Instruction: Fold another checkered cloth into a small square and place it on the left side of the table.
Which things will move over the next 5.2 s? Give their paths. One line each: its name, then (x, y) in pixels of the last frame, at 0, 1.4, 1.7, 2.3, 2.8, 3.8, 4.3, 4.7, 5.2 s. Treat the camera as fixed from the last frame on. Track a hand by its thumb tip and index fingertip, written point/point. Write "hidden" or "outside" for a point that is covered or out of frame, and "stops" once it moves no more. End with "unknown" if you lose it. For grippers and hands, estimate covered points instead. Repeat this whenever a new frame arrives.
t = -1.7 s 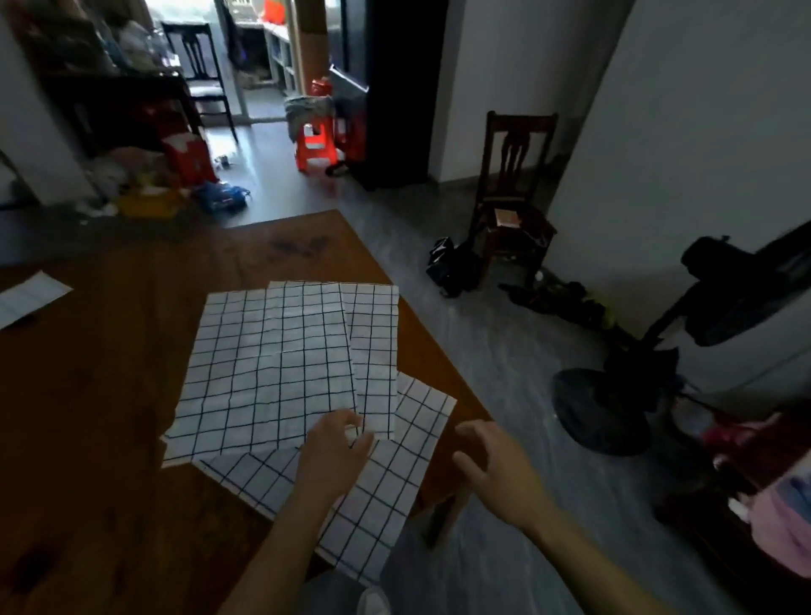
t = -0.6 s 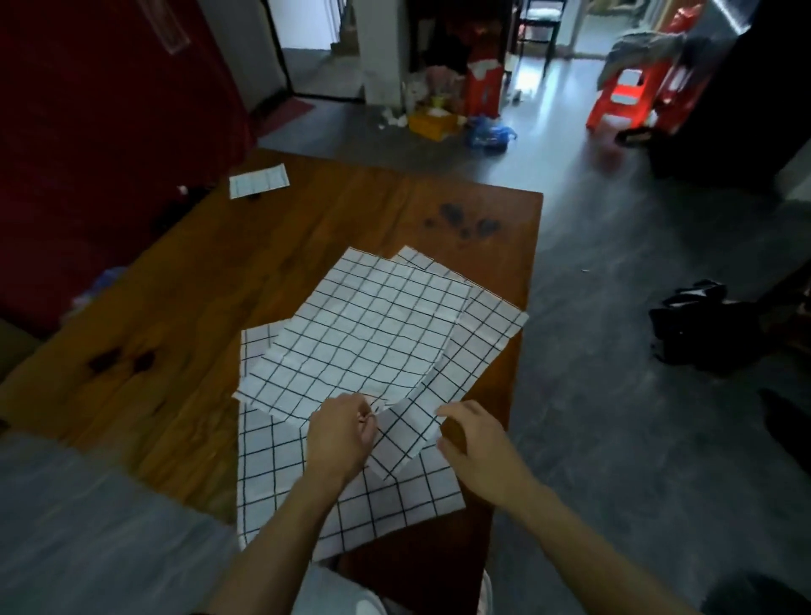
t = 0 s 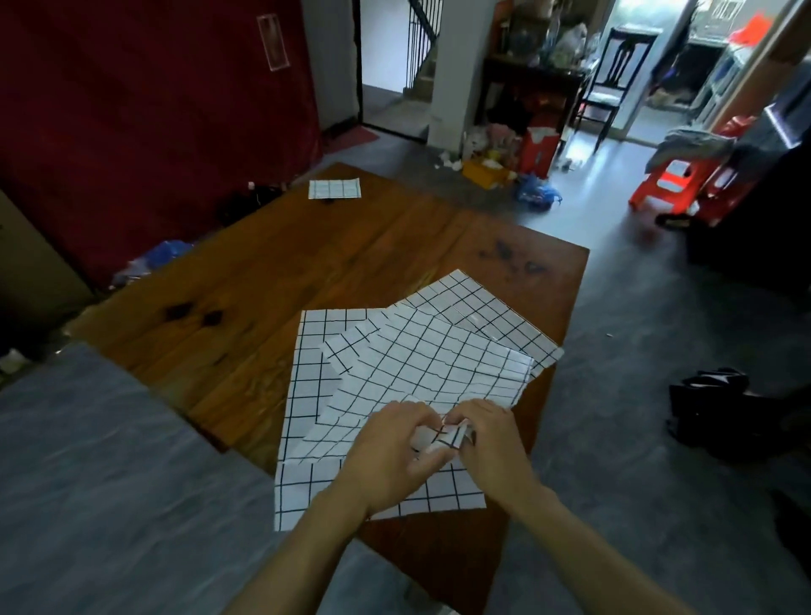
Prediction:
white checkered cloth: (412, 380) (474, 456) (453, 431) (454, 430) (455, 431) (426, 430) (418, 429) stops
left hand: (454, 451)/(443, 429) (384, 458)/(353, 430) (361, 414)/(340, 395) (367, 450)/(349, 424) (377, 468)/(360, 443) (337, 488)/(321, 471) (330, 482)/(315, 465) (396, 484)/(387, 451) (387, 490)/(371, 457)
right hand: (453, 438)/(446, 427) (563, 428)/(562, 430) (536, 395)/(536, 399) (515, 407)/(519, 382) (525, 449)/(527, 426) (520, 445)/(523, 454) (516, 451)/(518, 425) (442, 478)/(438, 440) (441, 478)/(438, 441)

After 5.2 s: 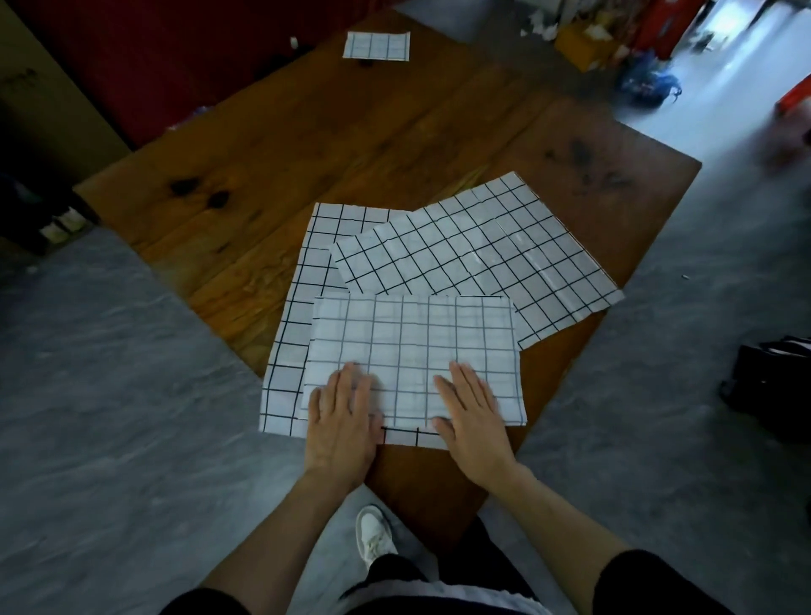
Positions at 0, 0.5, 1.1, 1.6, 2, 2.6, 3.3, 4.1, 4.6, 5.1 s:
white checkered cloth: (413, 360) (411, 359) (409, 363) (412, 364) (411, 364) (421, 368) (461, 381) (407, 369) (418, 371) (421, 364)
left hand: (375, 415)/(364, 378) (340, 416)/(330, 383) (313, 441)/(324, 402) (308, 425)/(333, 386) (317, 420)/(317, 420) (368, 424)/(364, 420) (362, 391)/(364, 382) (336, 356)/(324, 363) (363, 394)/(353, 368) (397, 429)/(402, 411)
right hand: (434, 415)/(440, 375) (509, 413)/(513, 380) (471, 417)/(459, 386) (447, 427)/(445, 390) (449, 426)/(448, 388) (411, 451)/(415, 385) (495, 421)/(489, 412) (471, 362)/(467, 349) (487, 389)/(503, 351) (468, 422)/(460, 412)

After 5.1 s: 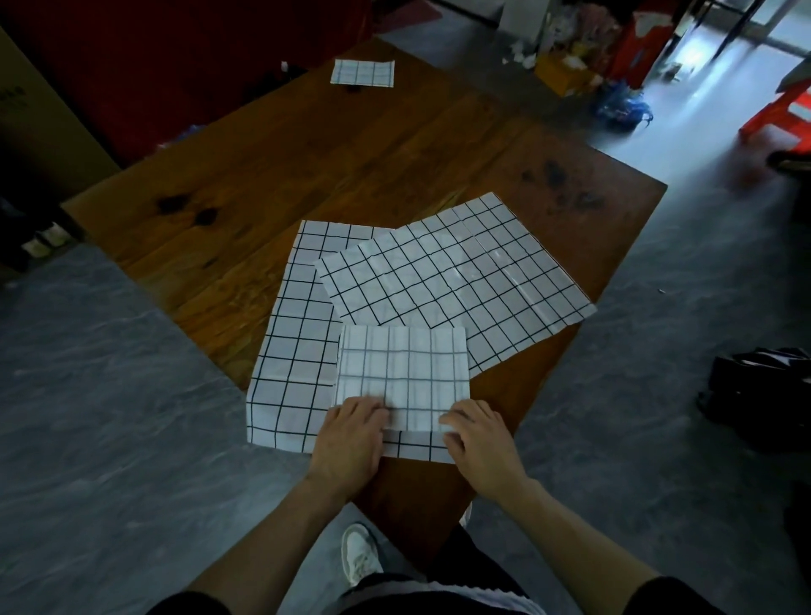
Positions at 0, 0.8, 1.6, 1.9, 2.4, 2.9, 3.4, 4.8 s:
left hand: (379, 441)/(384, 423) (382, 420)/(372, 382) (363, 420)/(365, 392) (357, 426)/(366, 402) (354, 443)/(385, 390) (340, 428)/(359, 392) (385, 392)/(382, 382) (355, 343)/(350, 340)
right hand: (448, 432)/(440, 423) (466, 422)/(467, 387) (447, 419)/(448, 383) (459, 420)/(455, 382) (429, 429)/(427, 391) (430, 430)/(426, 392) (396, 410)/(400, 373) (444, 363)/(442, 352)

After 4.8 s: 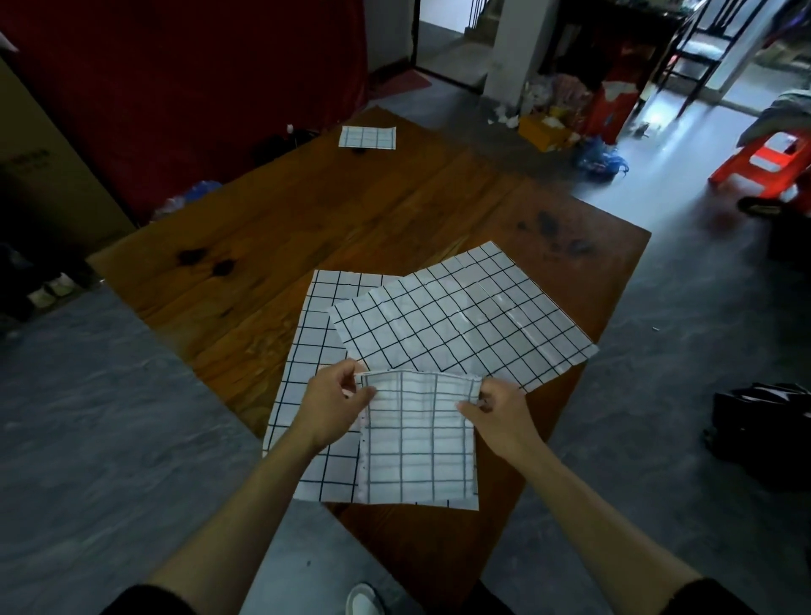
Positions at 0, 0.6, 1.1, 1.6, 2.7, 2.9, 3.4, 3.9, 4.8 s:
white checkered cloth: (417, 435) (407, 436) (411, 439) (413, 437) (411, 442) (411, 443) (409, 443) (396, 411) (393, 436)
left hand: (374, 388)/(370, 386) (362, 420)/(367, 408) (387, 429)/(389, 409) (400, 464)/(401, 423) (362, 443)/(376, 404) (368, 422)/(379, 393) (370, 416)/(380, 408) (359, 391)/(363, 386) (331, 422)/(331, 416)
right hand: (460, 406)/(457, 395) (464, 426)/(453, 421) (443, 429)/(438, 406) (424, 443)/(424, 406) (453, 423)/(450, 402) (453, 421)/(447, 404) (441, 422)/(432, 392) (422, 394)/(425, 398) (442, 423)/(441, 425)

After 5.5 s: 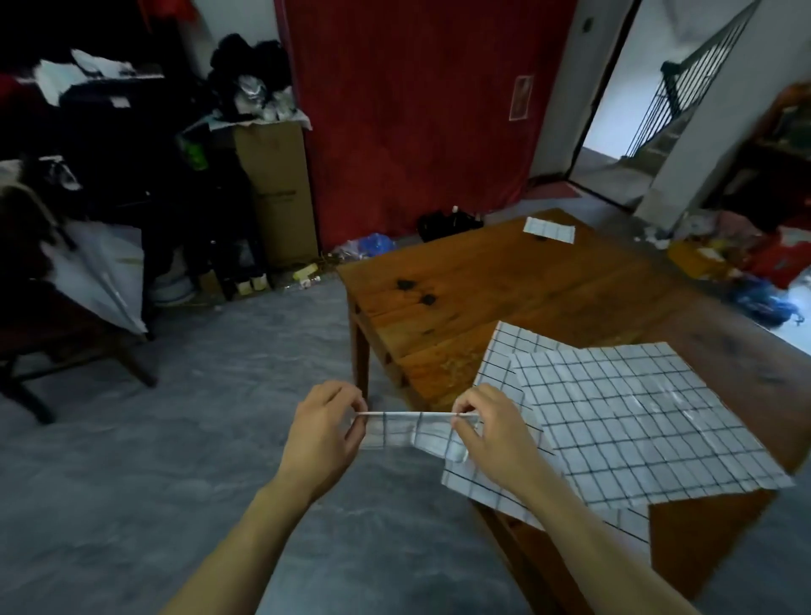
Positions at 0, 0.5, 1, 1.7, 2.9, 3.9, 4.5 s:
white checkered cloth: (413, 431) (299, 357) (301, 255) (321, 197) (449, 186) (526, 232) (535, 253)
left hand: (361, 419)/(361, 414) (243, 333)/(241, 328) (262, 231)/(260, 225) (293, 175)/(291, 171) (443, 158)/(441, 157) (520, 204)/(519, 201) (542, 222)/(544, 225)
right hand: (451, 417)/(453, 417) (322, 337)/(321, 336) (321, 236)/(322, 234) (333, 180)/(334, 181) (458, 178)/(457, 172) (545, 219)/(550, 219) (563, 243)/(573, 246)

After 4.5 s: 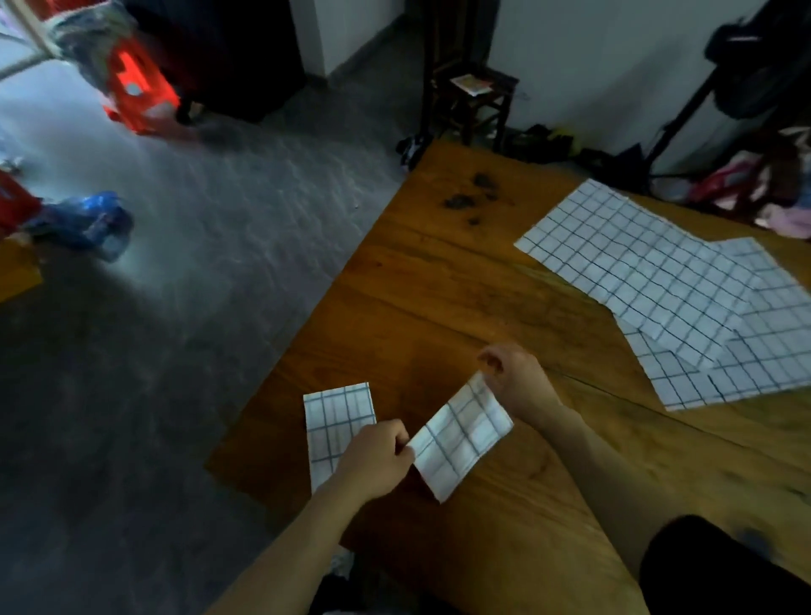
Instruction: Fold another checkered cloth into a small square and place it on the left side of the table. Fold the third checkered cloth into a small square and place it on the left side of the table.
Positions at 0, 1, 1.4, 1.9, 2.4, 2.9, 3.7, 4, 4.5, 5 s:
left hand: (414, 444)/(412, 439) outside outside outside outside outside outside outside outside outside/(804, 267)
right hand: (484, 374)/(478, 357) outside unknown

